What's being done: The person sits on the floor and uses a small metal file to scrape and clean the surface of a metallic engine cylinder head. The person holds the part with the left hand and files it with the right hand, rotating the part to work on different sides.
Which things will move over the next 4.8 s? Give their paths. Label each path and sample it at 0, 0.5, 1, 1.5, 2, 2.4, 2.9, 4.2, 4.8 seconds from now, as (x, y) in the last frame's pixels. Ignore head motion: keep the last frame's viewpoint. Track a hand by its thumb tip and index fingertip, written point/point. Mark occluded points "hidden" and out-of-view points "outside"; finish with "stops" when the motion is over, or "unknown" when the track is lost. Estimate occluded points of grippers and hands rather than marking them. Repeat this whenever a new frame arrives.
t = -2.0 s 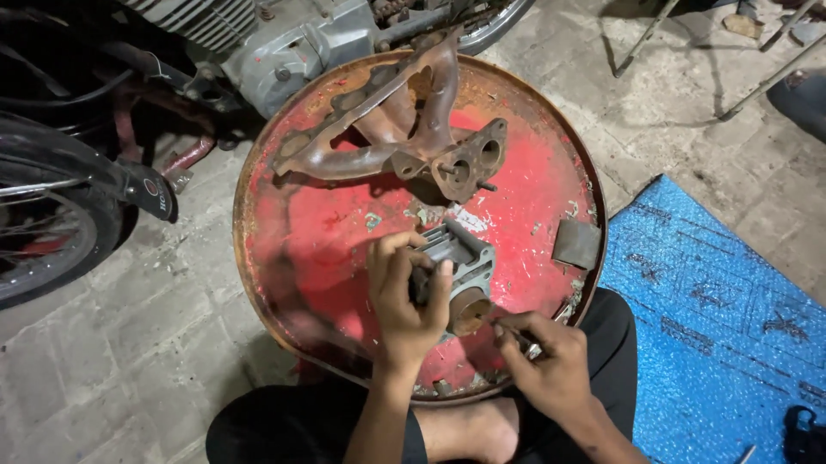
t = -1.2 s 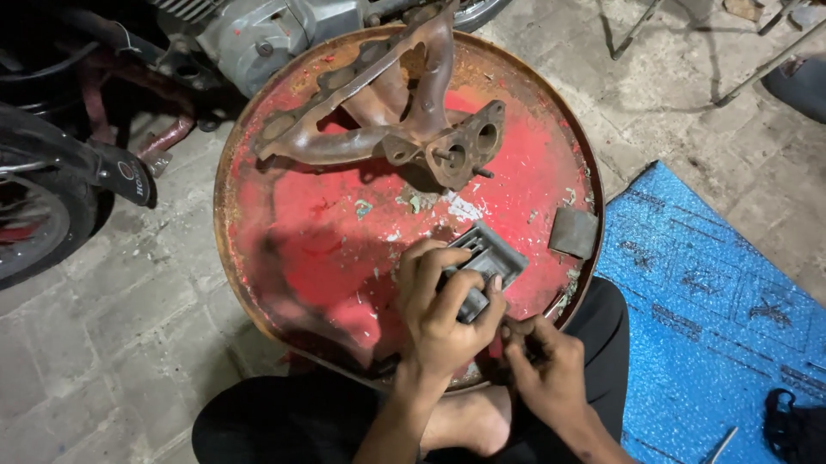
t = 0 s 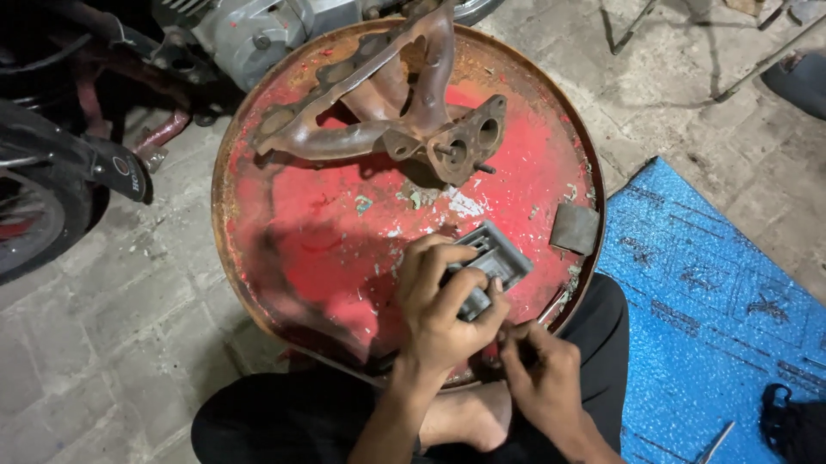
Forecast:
grey finned engine cylinder: (483, 271) (482, 269) (482, 271) (481, 273) (477, 272) (478, 272) (476, 266) (514, 234) (513, 240)
small metal file: (515, 342) (514, 343) (507, 351) (503, 354) (508, 348) (501, 352) (510, 337) (564, 278) (557, 295)
left hand: (494, 280)/(481, 283) (491, 281)/(478, 281) (489, 284)/(479, 284) (486, 285)/(475, 287) (484, 285)/(473, 287) (484, 285)/(473, 289) (483, 271)/(467, 280) (562, 214)/(540, 198) (564, 220)/(543, 206)
right hand: (505, 347)/(504, 344) (504, 351)/(501, 349) (495, 358)/(492, 360) (487, 357)/(487, 359) (501, 351)/(494, 353) (485, 356)/(486, 358) (505, 344)/(500, 340) (558, 279)/(556, 266) (553, 304)/(543, 300)

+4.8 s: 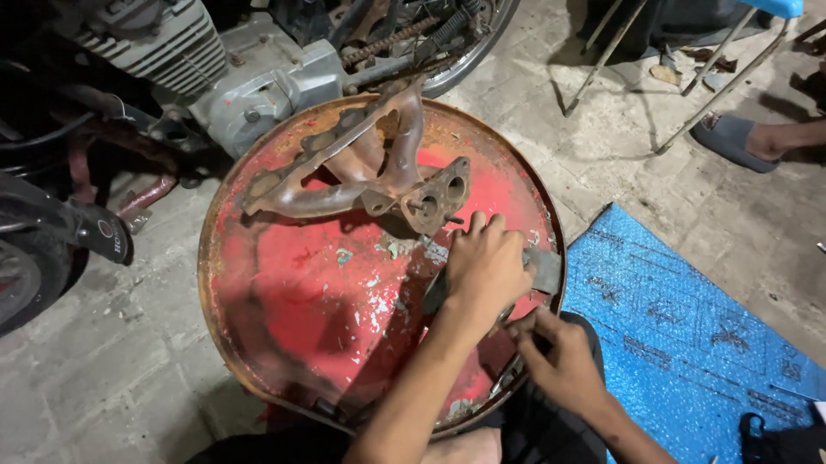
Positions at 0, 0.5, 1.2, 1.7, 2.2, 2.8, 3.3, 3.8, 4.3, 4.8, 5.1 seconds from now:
grey finned engine cylinder: (483, 284) (482, 285) (478, 289) (470, 288) (465, 298) (439, 312) (430, 304) (440, 295) stops
small metal file: (527, 333) (532, 332) (513, 347) (518, 340) (502, 363) (492, 368) (472, 375) (474, 363) (474, 367) (479, 366) (480, 362)
left hand: (525, 263)/(506, 252) (529, 265)/(513, 250) (529, 274)/(513, 256) (510, 274)/(498, 256) (487, 301)/(479, 298) (448, 322)/(441, 325) (427, 307)/(419, 313) (441, 298)/(429, 304) (440, 295)/(430, 301) (449, 295)/(438, 298) (448, 292)/(437, 296)
right hand: (524, 341)/(514, 338) (522, 330)/(522, 335) (502, 351)/(500, 356) (511, 337)/(502, 341) (492, 369)/(486, 376) (488, 370)/(477, 369) (468, 378)/(461, 379) (465, 365)/(457, 362) (470, 373)/(463, 365) (472, 371)/(467, 357) (476, 371)/(465, 360)

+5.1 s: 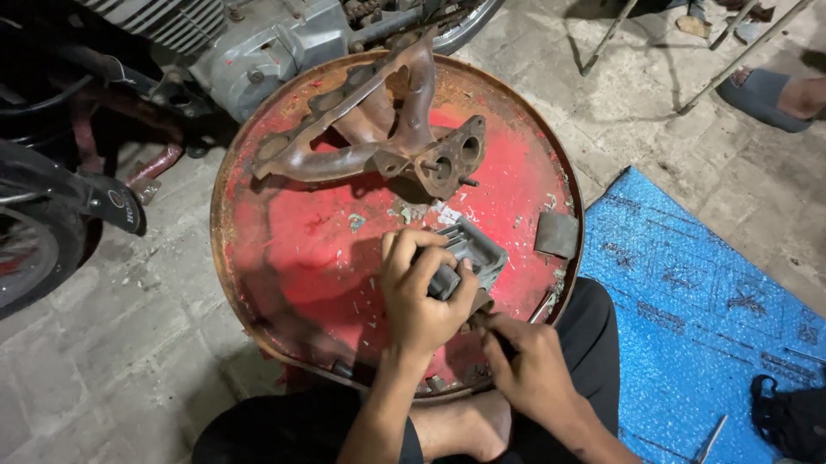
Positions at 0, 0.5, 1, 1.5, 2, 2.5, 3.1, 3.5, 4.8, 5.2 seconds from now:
grey finned engine cylinder: (461, 263) (461, 264) (462, 263) (463, 263) (464, 264) (467, 269) (457, 272) (451, 278) (444, 282) (431, 296)
small metal file: (494, 334) (499, 331) (499, 330) (495, 340) (490, 342) (494, 342) (487, 347) (498, 343) (476, 355) (479, 350)
left hand: (463, 263)/(452, 267) (464, 265)/(456, 266) (468, 264)/(458, 265) (471, 264)/(460, 267) (473, 268)/(464, 270) (474, 270)/(465, 274) (464, 272)/(455, 276) (450, 283)/(440, 288) (436, 287)/(426, 291) (422, 311)/(410, 318)
right hand: (491, 343)/(479, 332) (495, 339)/(487, 324) (496, 339)/(492, 324) (492, 355)/(486, 336) (487, 352)/(477, 339) (487, 350)/(476, 348) (477, 353)/(461, 349) (489, 344)/(478, 342) (473, 367)/(463, 367) (475, 360)/(471, 354)

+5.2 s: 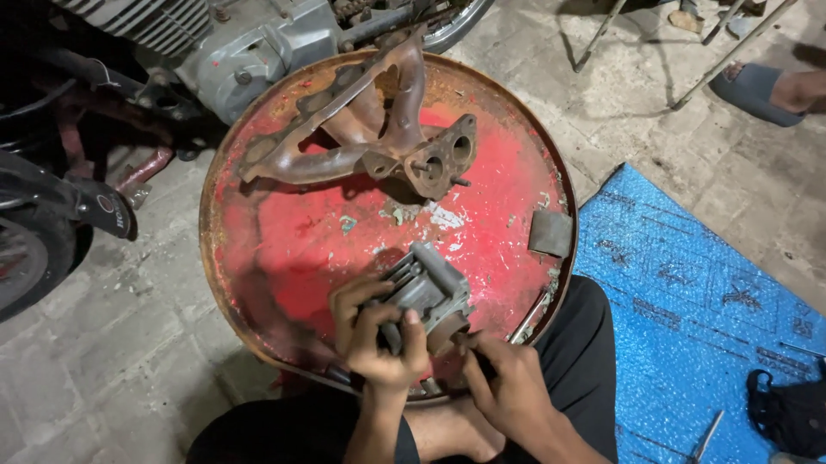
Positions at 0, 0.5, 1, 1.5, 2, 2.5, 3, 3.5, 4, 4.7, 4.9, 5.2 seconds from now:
grey finned engine cylinder: (422, 298) (407, 333) (437, 315) (457, 263) (478, 247) (484, 240) (492, 244) stops
small metal file: (472, 351) (478, 370) (488, 365) (497, 332) (534, 311) (540, 283) (539, 281) (545, 295) (532, 306) (540, 292) (542, 289) (536, 295)
left hand: (413, 313)/(401, 320) (398, 358)/(386, 361) (438, 336)/(428, 341) (464, 259)/(453, 257) (525, 229)/(511, 213) (518, 218)/(510, 208) (532, 217)/(526, 214) (540, 228)/(529, 216) (541, 222)/(536, 215) (539, 226)/(533, 219) (539, 226)/(533, 218) (537, 233)/(533, 223)
right hand: (468, 360)/(464, 355) (467, 372)/(461, 370) (481, 371)/(477, 359) (491, 343)/(488, 331) (525, 317)/(521, 306) (539, 291)/(538, 288) (531, 290)/(542, 286) (544, 303)/(542, 293) (530, 316)/(524, 302) (536, 307)/(531, 293) (543, 301)/(536, 283) (536, 306)/(532, 304)

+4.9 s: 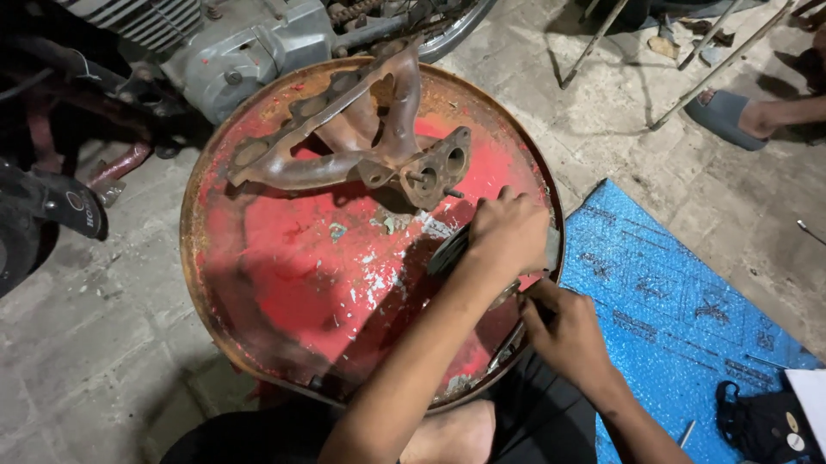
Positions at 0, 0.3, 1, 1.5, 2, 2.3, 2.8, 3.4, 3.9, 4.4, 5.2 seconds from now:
grey finned engine cylinder: (483, 253) (482, 254) (480, 255) (478, 256) (478, 254) (478, 255) (477, 255) (482, 258) (481, 258) (481, 256) (462, 276)
small metal file: (530, 299) (524, 304) (509, 317) (515, 315) (521, 309) (508, 317) (506, 317) (515, 317) (512, 325) (512, 323) (496, 351)
left hand: (527, 237)/(522, 230) (526, 244)/(522, 235) (526, 245)/(522, 235) (524, 254)/(520, 238) (524, 249)/(520, 239) (530, 256)/(522, 237) (533, 259)/(524, 240) (536, 258)/(530, 240) (530, 254)/(527, 241) (531, 253)/(530, 239) (479, 280)/(467, 277)
right hand: (531, 311)/(524, 293) (524, 316)/(520, 314) (502, 325)/(494, 327) (510, 320)/(499, 319) (517, 312)/(514, 324) (503, 326)/(495, 323) (500, 323)/(495, 321) (514, 324)/(504, 322) (513, 335)/(494, 335) (505, 334)/(494, 330) (490, 359)/(478, 354)

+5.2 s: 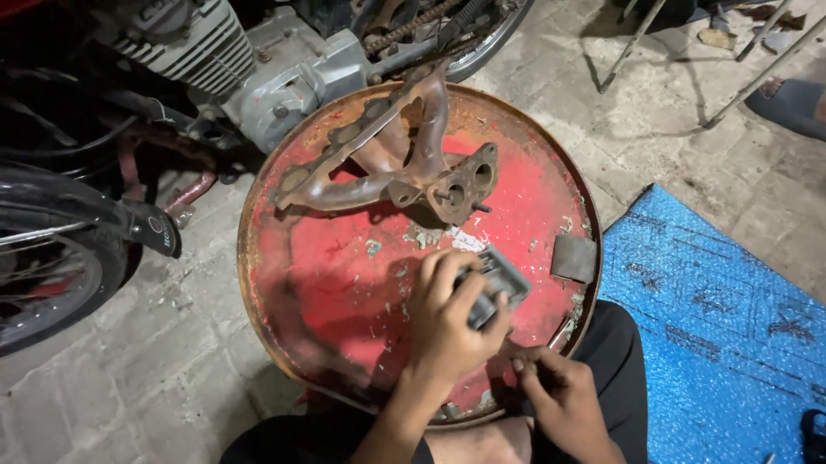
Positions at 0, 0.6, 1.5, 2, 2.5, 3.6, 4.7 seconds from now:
grey finned engine cylinder: (484, 289) (465, 319) (447, 295) (441, 290) (451, 292) (461, 286) (445, 281)
small metal file: (529, 363) (502, 389) (511, 344) (502, 335) (506, 337) (510, 307) (487, 312)
left hand: (501, 293)/(488, 290) (468, 338)/(453, 336) (440, 299)/(428, 298) (419, 302)/(423, 296) (433, 295)/(436, 289) (448, 275)/(451, 269) (436, 271)/(424, 271)
right hand: (522, 372)/(510, 366) (491, 398)/(489, 395) (512, 354)/(507, 358) (499, 346)/(499, 336) (506, 349)/(502, 344) (520, 317)/(514, 309) (491, 319)/(488, 310)

